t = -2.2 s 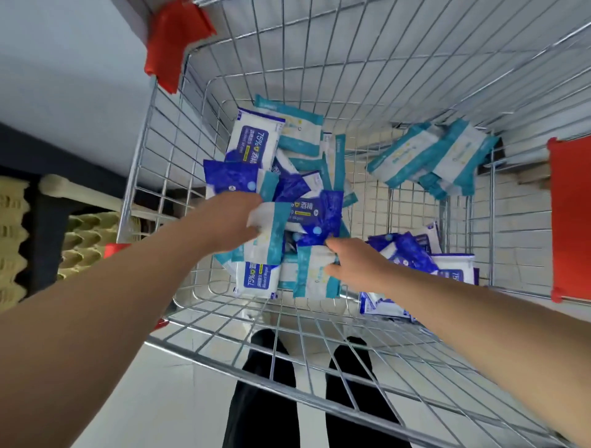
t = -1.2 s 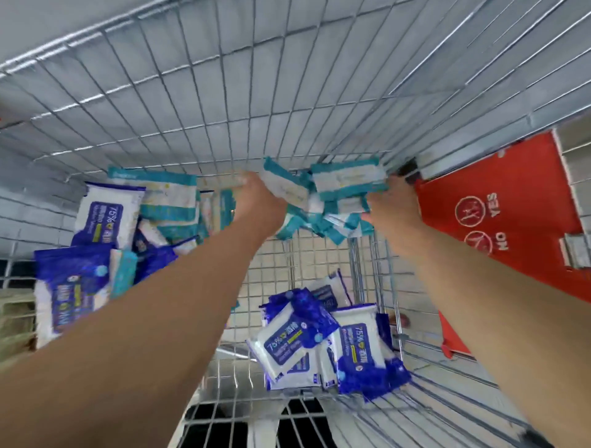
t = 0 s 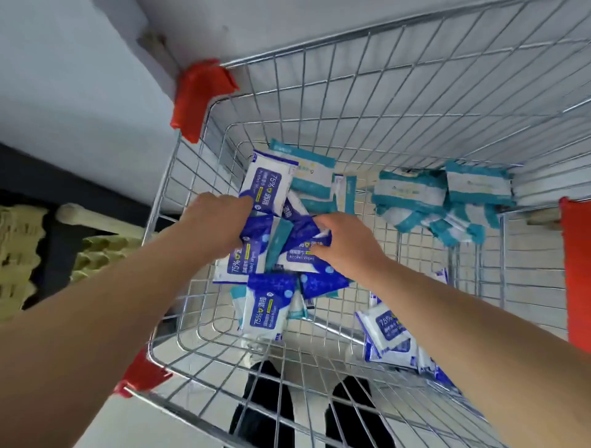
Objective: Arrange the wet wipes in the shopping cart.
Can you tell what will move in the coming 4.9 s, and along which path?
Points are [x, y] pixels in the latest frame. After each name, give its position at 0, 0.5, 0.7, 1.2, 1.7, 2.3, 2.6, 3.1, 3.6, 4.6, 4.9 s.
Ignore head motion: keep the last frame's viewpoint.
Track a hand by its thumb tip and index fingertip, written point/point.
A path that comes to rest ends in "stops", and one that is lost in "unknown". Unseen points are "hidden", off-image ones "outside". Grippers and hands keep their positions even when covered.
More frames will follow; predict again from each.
blue alcohol wipes pack: [245, 249] [259, 289] [261, 288] [273, 311] [243, 271] [254, 279] [363, 285] [457, 348] stops
blue alcohol wipes pack: [305, 249] [314, 265] [326, 264] [350, 227] [309, 209] [342, 216] [434, 270] [467, 373] stops
blue alcohol wipes pack: [321, 282] [321, 282] [321, 282] [321, 282] [310, 273] [317, 264] [422, 299] [474, 331] [460, 324] stops
blue alcohol wipes pack: hidden hidden hidden hidden hidden hidden [354, 291] [354, 291] [354, 291] [365, 259] [424, 300]
teal and white wipes pack: hidden hidden hidden hidden hidden hidden hidden hidden hidden [416, 233] [473, 197]
left hand: [244, 239]/[245, 210] [265, 286]/[259, 275] [266, 280]/[260, 268] [272, 292]/[279, 273] [246, 252]/[239, 249] [256, 258]/[251, 244] [329, 257]/[322, 244] [406, 319]/[402, 295] [345, 267]/[332, 252] [353, 236]/[353, 221] [407, 279]/[407, 275]
right hand: [310, 245]/[315, 226] [324, 260]/[329, 241] [345, 251]/[343, 244] [374, 220]/[376, 215] [320, 223]/[319, 212] [346, 232]/[343, 225] [450, 288]/[441, 271] [478, 329]/[472, 318] [407, 263]/[395, 251] [459, 213]/[453, 212] [521, 208]/[505, 204]

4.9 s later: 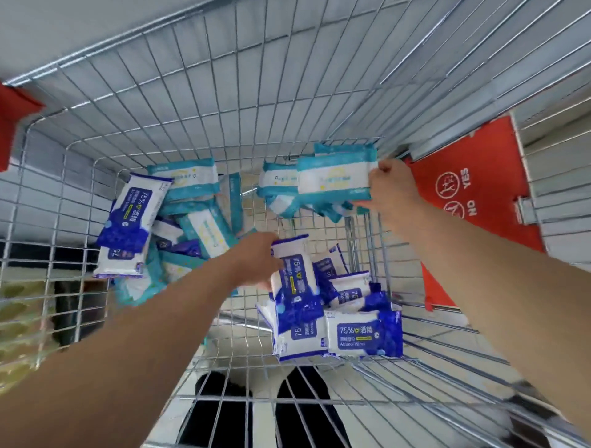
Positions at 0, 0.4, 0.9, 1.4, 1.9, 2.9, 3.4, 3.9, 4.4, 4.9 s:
blue alcohol wipes pack: [295, 279] [307, 310] [306, 320] stops
teal and white wipes pack: [337, 174] [341, 159] [343, 159] [343, 159] [343, 159] [343, 159] [343, 159] [343, 159] hidden hidden
blue alcohol wipes pack: [135, 212] [135, 212] [135, 212] [146, 212] [168, 218] [136, 229] [134, 227] [176, 227] [318, 281] [338, 275]
teal and white wipes pack: [187, 178] [187, 178] [187, 178] [187, 178] [187, 178] [185, 180] [181, 172] [283, 194] [366, 158] [355, 153]
left hand: [281, 262]/[282, 259] [309, 265]/[296, 264] [178, 224]/[173, 220] [120, 234]/[115, 221] [142, 241]/[126, 234] [126, 222]/[103, 214] [124, 220]/[105, 211] [165, 219]/[153, 207] [320, 277]/[306, 257] [314, 289]/[321, 270]
right hand: [372, 176]/[360, 175] [365, 174]/[371, 162] [253, 211]/[252, 192] [168, 234]/[167, 231] [189, 227]/[188, 221] [207, 189]/[220, 177] [192, 186]/[199, 185] [299, 201]/[296, 192] [383, 182]/[380, 167] [368, 176]/[365, 163]

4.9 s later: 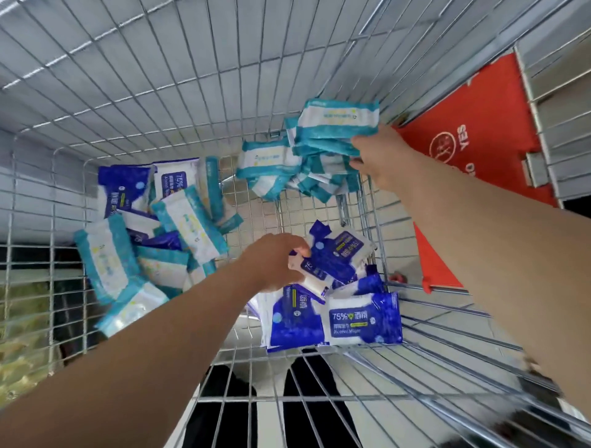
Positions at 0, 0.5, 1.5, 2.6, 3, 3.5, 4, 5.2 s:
blue alcohol wipes pack: [328, 259] [328, 240] [336, 311] [336, 311] [336, 311] [336, 311] [336, 311] hidden
blue alcohol wipes pack: [124, 189] [124, 189] [124, 189] [117, 187] [125, 188] [90, 170] [225, 223] [317, 313]
blue alcohol wipes pack: [175, 180] [175, 180] [175, 180] [170, 193] [169, 195] [159, 178] [317, 227] [381, 313]
left hand: [301, 276]/[308, 254] [321, 236]/[311, 221] [190, 215]/[193, 207] [94, 185]/[92, 179] [113, 188]/[108, 183] [76, 157]/[67, 158] [214, 197]/[191, 197] [316, 298]/[309, 261]
right hand: [354, 146]/[349, 132] [351, 148]/[344, 137] [282, 178]/[284, 177] [181, 183]/[188, 181] [176, 190]/[184, 192] [170, 176]/[168, 167] [327, 222]/[325, 209] [369, 284]/[360, 281]

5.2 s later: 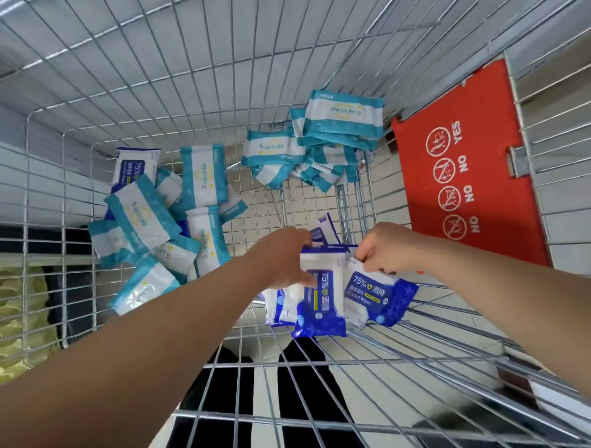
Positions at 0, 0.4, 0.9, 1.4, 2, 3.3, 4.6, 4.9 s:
blue alcohol wipes pack: [320, 291] [309, 290] [309, 300] stops
blue alcohol wipes pack: [135, 169] [135, 169] [135, 169] [135, 169] [144, 154] [115, 169] stops
teal and white wipes pack: [143, 212] [143, 212] [143, 212] [143, 212] [143, 212] [171, 204] [223, 150] [222, 160]
teal and white wipes pack: [204, 176] [204, 176] [204, 176] [204, 176] [200, 174] [217, 172] [278, 128] [279, 126]
left hand: [319, 278]/[312, 244] [309, 276]/[291, 244] [215, 211]/[204, 207] [141, 197]/[120, 184] [129, 166]/[123, 166] [165, 202]/[154, 184] [215, 164]/[218, 177] [189, 192]/[176, 199]
right hand: [368, 266]/[359, 264] [355, 264]/[341, 255] [285, 196]/[280, 185] [185, 189]/[189, 168] [201, 193]/[208, 178] [228, 199]/[226, 188] [270, 160]/[271, 169] [255, 177]/[250, 178]

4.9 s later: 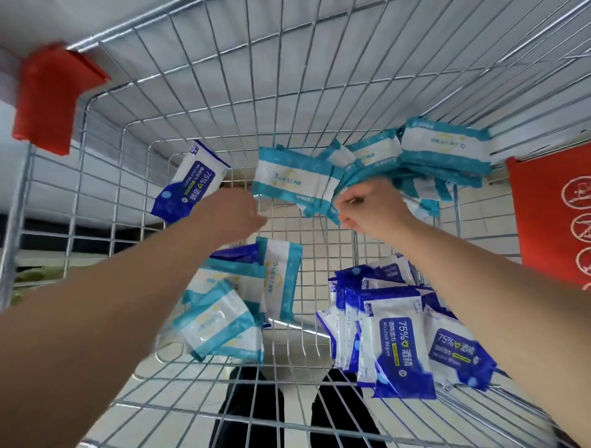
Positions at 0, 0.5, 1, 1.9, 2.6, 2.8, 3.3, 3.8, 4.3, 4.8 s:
blue alcohol wipes pack: [191, 183] [191, 183] [191, 183] [191, 183] [191, 183] [191, 183] [191, 183] [191, 183] [179, 197] [187, 178]
teal and white wipes pack: [212, 320] [216, 322] [270, 203] [300, 164] [300, 164] [300, 164] [300, 164] [300, 164] [300, 164] hidden
teal and white wipes pack: [280, 279] [280, 284] [357, 169] [383, 149] stops
blue alcohol wipes pack: [236, 253] [236, 253] [236, 253] [236, 253] [220, 284] [249, 261] [259, 264] [212, 201] [193, 197] [203, 174]
teal and white wipes pack: [228, 279] [228, 279] [228, 279] [228, 279] [228, 279] [217, 253] [226, 290] [175, 238] [173, 245] [175, 264]
teal and white wipes pack: [240, 344] [240, 344] [240, 344] [240, 344] [240, 344] [240, 344] [240, 344] [158, 302] [159, 313] [157, 328]
left hand: [266, 215]/[249, 221] [221, 306]/[213, 283] [249, 182]/[246, 177] [282, 183]/[264, 214] [197, 263]/[197, 240] [205, 269]/[197, 234] [215, 333]/[217, 270] [161, 255]/[147, 245] [152, 260]/[147, 255] [148, 274]/[145, 274]
right hand: [341, 206]/[335, 206] [282, 265]/[287, 249] [380, 168]/[382, 167] [356, 184]/[357, 199] [245, 266]/[248, 260] [280, 241]/[278, 244] [277, 262]/[278, 251] [236, 196]/[228, 186] [200, 186]/[183, 170] [224, 170]/[228, 159]

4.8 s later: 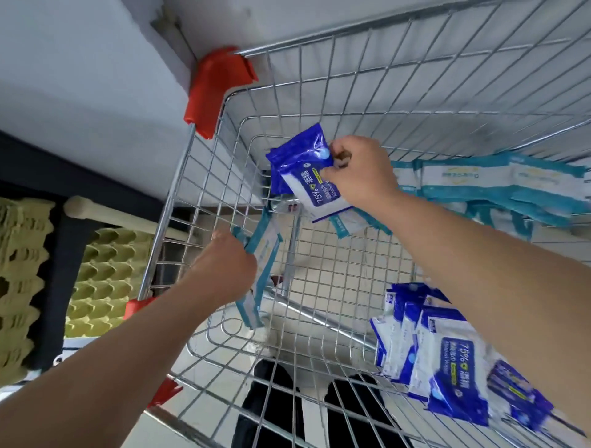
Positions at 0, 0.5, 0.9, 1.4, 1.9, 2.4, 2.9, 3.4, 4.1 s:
blue alcohol wipes pack: [284, 173] [465, 187] [471, 265] [460, 336] hidden hidden hidden hidden hidden
teal and white wipes pack: [464, 176] [464, 176] [464, 176] [464, 176] [464, 176] [470, 177] [465, 175] [486, 183] [402, 196]
blue alcohol wipes pack: [311, 173] [518, 203] [524, 279] [518, 378] [519, 407] stops
teal and white wipes pack: [263, 248] [419, 183] [429, 187] [429, 187] [429, 187] [419, 188] [397, 189] [387, 197] [396, 223]
teal and white wipes pack: [249, 300] [377, 175] [394, 177] [398, 188] [398, 188] hidden hidden hidden hidden
left hand: [242, 252]/[237, 251] [401, 200]/[387, 189] [418, 200]/[374, 165] [488, 354]/[462, 309] [484, 271]/[465, 257] [432, 184]/[396, 168] [408, 181]/[401, 173] [388, 176]/[394, 179] [408, 182]/[371, 178]
right hand: [324, 171]/[328, 162] [526, 207]/[545, 195] [541, 280]/[539, 264] [518, 366]/[499, 332] [549, 290]/[536, 266] [514, 183]/[521, 173] [510, 180]/[506, 183] [535, 189]/[523, 174] [433, 211]/[437, 203]

